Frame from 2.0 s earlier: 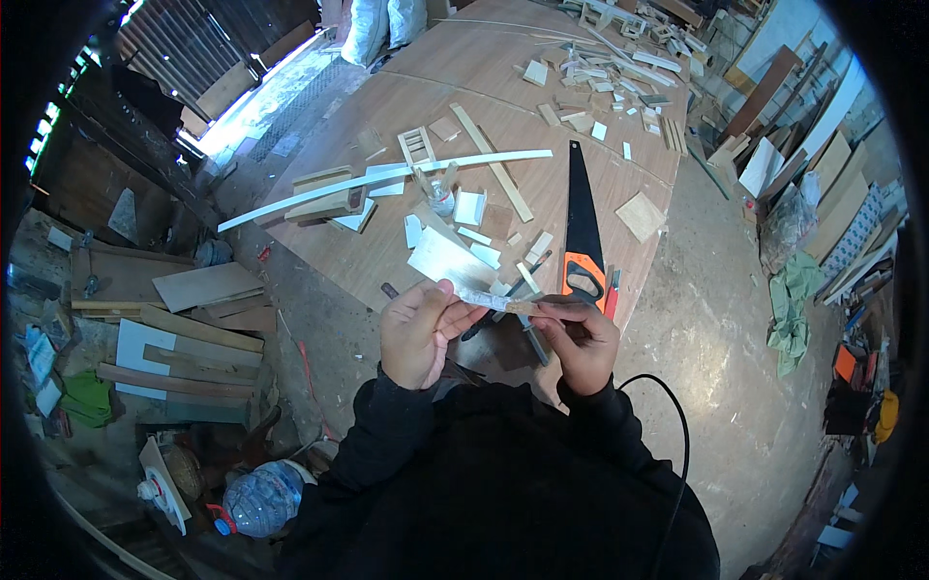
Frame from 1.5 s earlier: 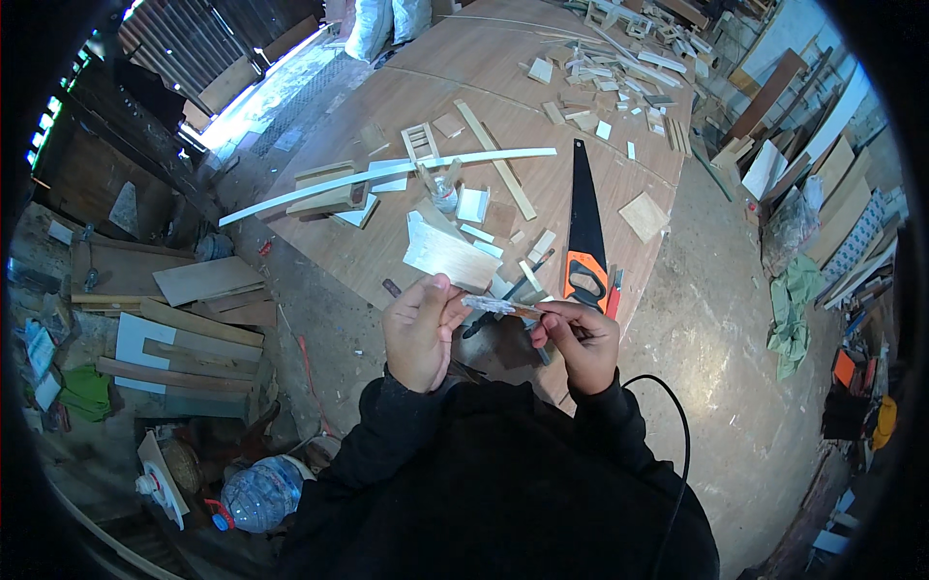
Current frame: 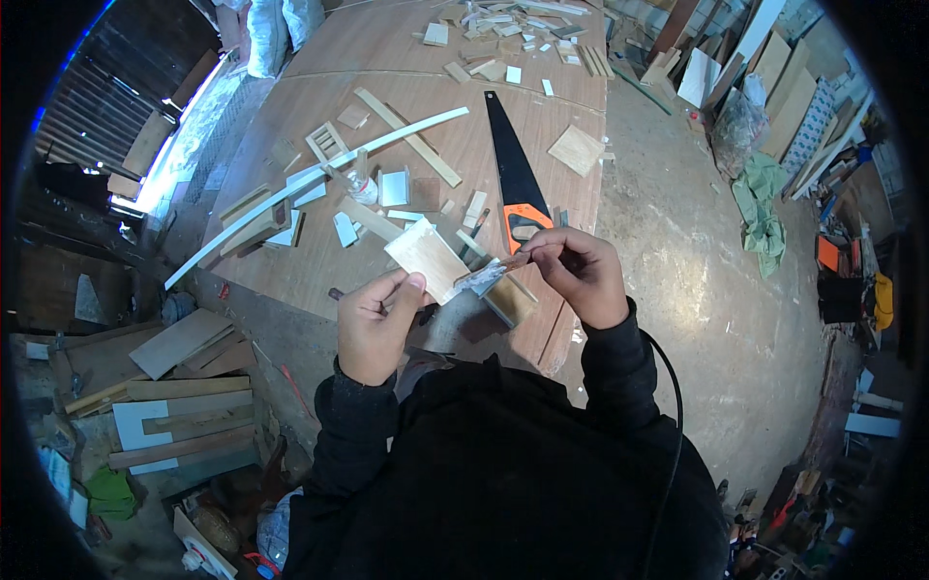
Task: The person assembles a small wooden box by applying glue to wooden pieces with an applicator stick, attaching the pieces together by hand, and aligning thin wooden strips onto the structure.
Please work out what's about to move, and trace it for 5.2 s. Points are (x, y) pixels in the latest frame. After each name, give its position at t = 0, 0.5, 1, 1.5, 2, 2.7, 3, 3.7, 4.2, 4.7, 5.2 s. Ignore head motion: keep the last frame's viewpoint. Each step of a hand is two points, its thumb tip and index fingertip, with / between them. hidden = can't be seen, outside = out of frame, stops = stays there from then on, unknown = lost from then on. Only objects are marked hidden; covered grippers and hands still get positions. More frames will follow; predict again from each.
small rectangular plywood panel: (428, 260) (431, 251) (431, 249) (437, 254) (441, 262) (415, 241) (403, 237) (398, 244) (398, 241) (396, 244) (393, 248)
glue applicator stick with wrapped tip: (493, 271) (503, 268) (474, 284) (479, 284) (474, 295) (506, 255) (482, 278) (487, 245) (475, 266) (481, 250) (471, 250)
left hand: (417, 279)/(424, 273) (416, 269)/(424, 266) (413, 267)/(427, 270) (419, 269)/(435, 271) (421, 275)/(438, 279) (402, 260)/(413, 257) (394, 260)/(406, 251) (395, 262)/(405, 255) (393, 269)/(399, 251) (388, 265)/(395, 251) (389, 272)/(396, 263)
right hand: (537, 259)/(526, 252) (545, 264)/(535, 252) (527, 278)/(513, 262) (539, 278)/(528, 270) (531, 276)/(518, 278) (551, 265)/(547, 253) (527, 282)/(524, 268) (535, 257)/(526, 251) (530, 263)/(518, 259) (529, 248)/(517, 245) (522, 251)/(512, 245)

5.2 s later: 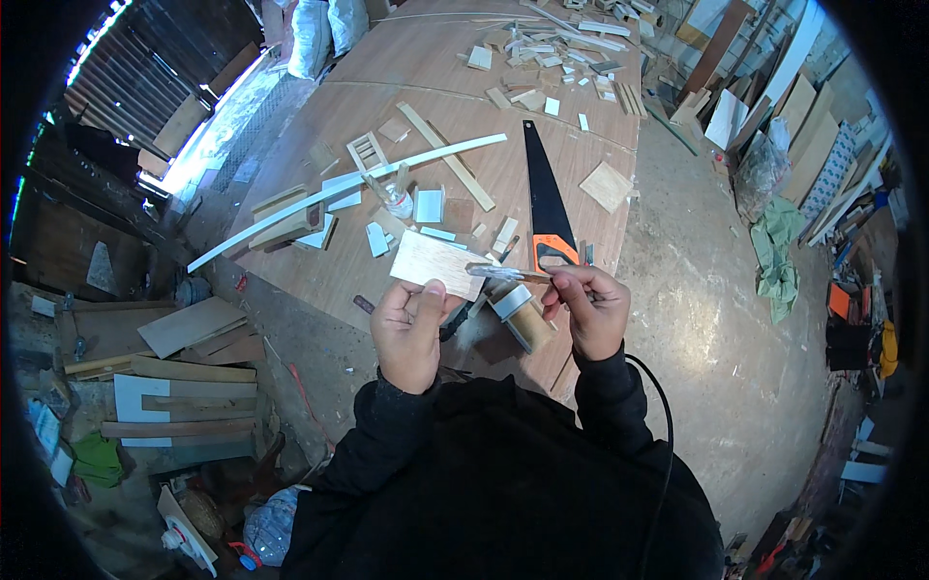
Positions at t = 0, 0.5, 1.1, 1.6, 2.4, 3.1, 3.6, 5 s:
small rectangular plywood panel: (440, 264) (443, 265) (445, 265) (449, 266) (449, 269) (443, 262) (464, 271) (450, 267)
glue applicator stick with wrapped tip: (511, 274) (501, 288) (507, 268) (494, 289) (521, 267) (519, 285) (504, 283) (518, 305)
left hand: (434, 286)/(441, 279) (432, 287)/(446, 279) (436, 287)/(450, 278) (441, 291)/(451, 278) (442, 293)/(451, 282) (436, 286)/(439, 284) (453, 292)/(465, 293) (437, 288)/(448, 293)
right hand: (559, 280)/(549, 274) (538, 306)/(542, 283) (547, 293)/(550, 272) (537, 299)/(527, 305) (560, 283)/(546, 284) (565, 290)/(554, 280) (548, 303)/(547, 284) (564, 321)/(564, 309)

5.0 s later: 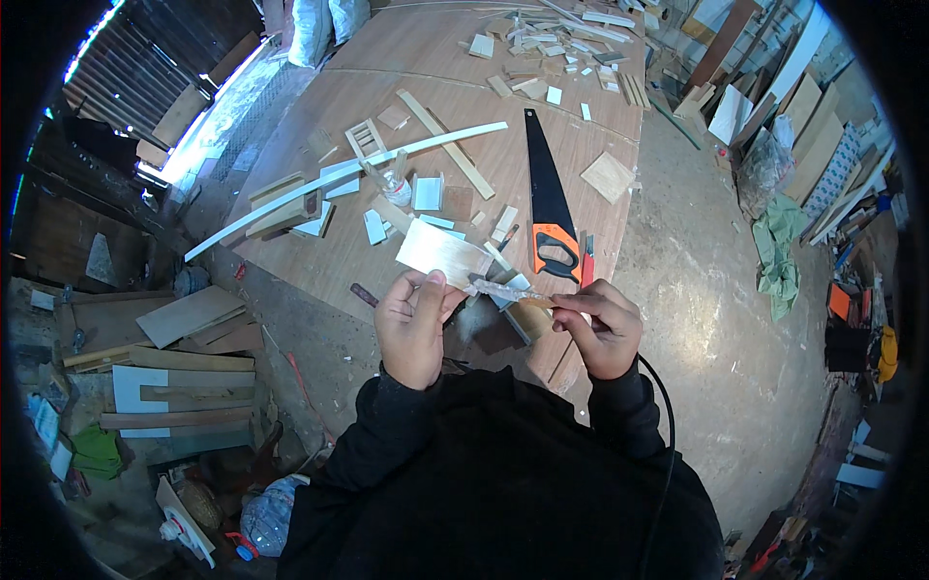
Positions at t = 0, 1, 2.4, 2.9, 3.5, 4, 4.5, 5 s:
small rectangular plywood panel: (444, 255) (439, 257) (294, 231) (294, 226) (306, 222) (314, 221) (415, 280) (519, 333)
glue applicator stick with wrapped tip: (514, 294) (522, 272) (387, 172) (393, 171) (395, 180) (397, 176) (399, 171) (401, 167)
left hand: (430, 276)/(442, 282) (431, 277)/(439, 270) (287, 238)/(294, 243) (288, 234)/(291, 241) (296, 231)/(298, 237) (301, 227)/(305, 228) (403, 278)/(400, 281) (507, 333)/(510, 327)
right hand: (561, 312)/(561, 300) (568, 285)/(566, 273) (413, 180)/(418, 176) (407, 182)/(413, 181) (399, 190)/(408, 185) (409, 188)/(415, 182) (582, 346)/(583, 340) (603, 372)/(605, 363)

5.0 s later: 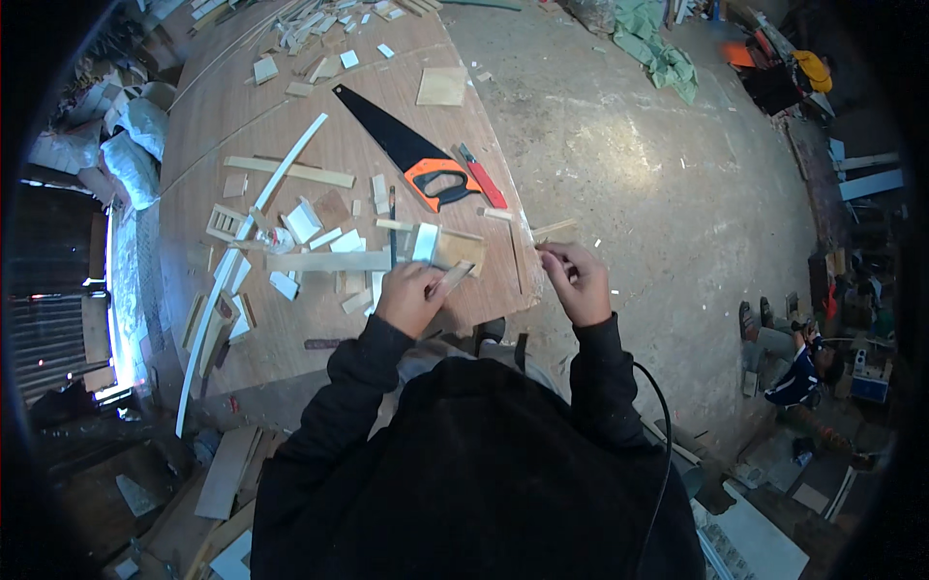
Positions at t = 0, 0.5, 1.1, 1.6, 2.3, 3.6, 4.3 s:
small rectangular plywood panel: (453, 277) (509, 289) (500, 264) (494, 261) (488, 264) stops
left hand: (442, 286)/(441, 279) (499, 296)/(498, 292) (391, 265)/(387, 249) (346, 277)/(347, 265) (346, 271)/(350, 262) (348, 271)/(350, 262) (405, 248)/(409, 235)
right hand: (551, 255)/(547, 245) (516, 294)/(520, 285) (507, 269)/(516, 271) (492, 266)/(503, 278) (488, 270)/(498, 277) (490, 269)/(498, 267) (485, 265)/(494, 260)

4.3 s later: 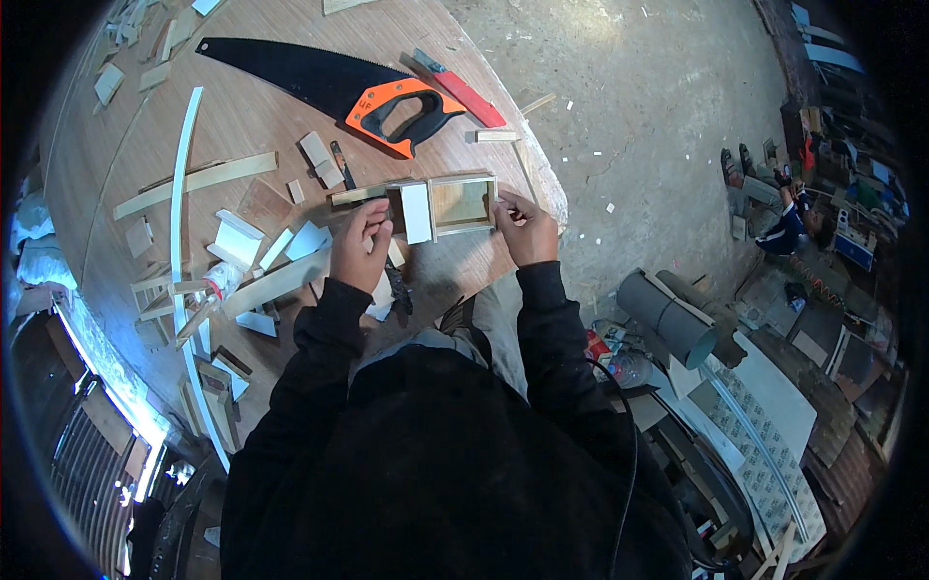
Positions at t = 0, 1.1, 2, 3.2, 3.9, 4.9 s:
left hand: (388, 225)/(385, 203) (410, 218)/(399, 187) (387, 207)/(377, 183) (387, 222)/(385, 213) stops

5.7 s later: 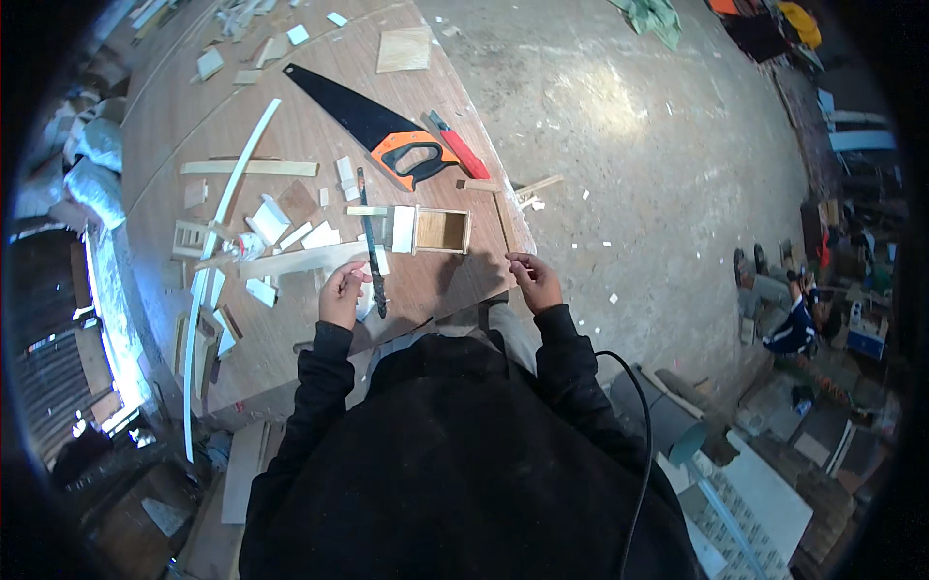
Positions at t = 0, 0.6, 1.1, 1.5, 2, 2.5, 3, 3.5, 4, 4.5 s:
left hand: (357, 272)/(362, 264) (451, 302)/(450, 294) (462, 270)/(454, 264) (465, 260)/(456, 257) stops
right hand: (513, 264)/(509, 258) (486, 217)/(482, 201) (475, 227)/(467, 205) (472, 227)/(467, 205) stops

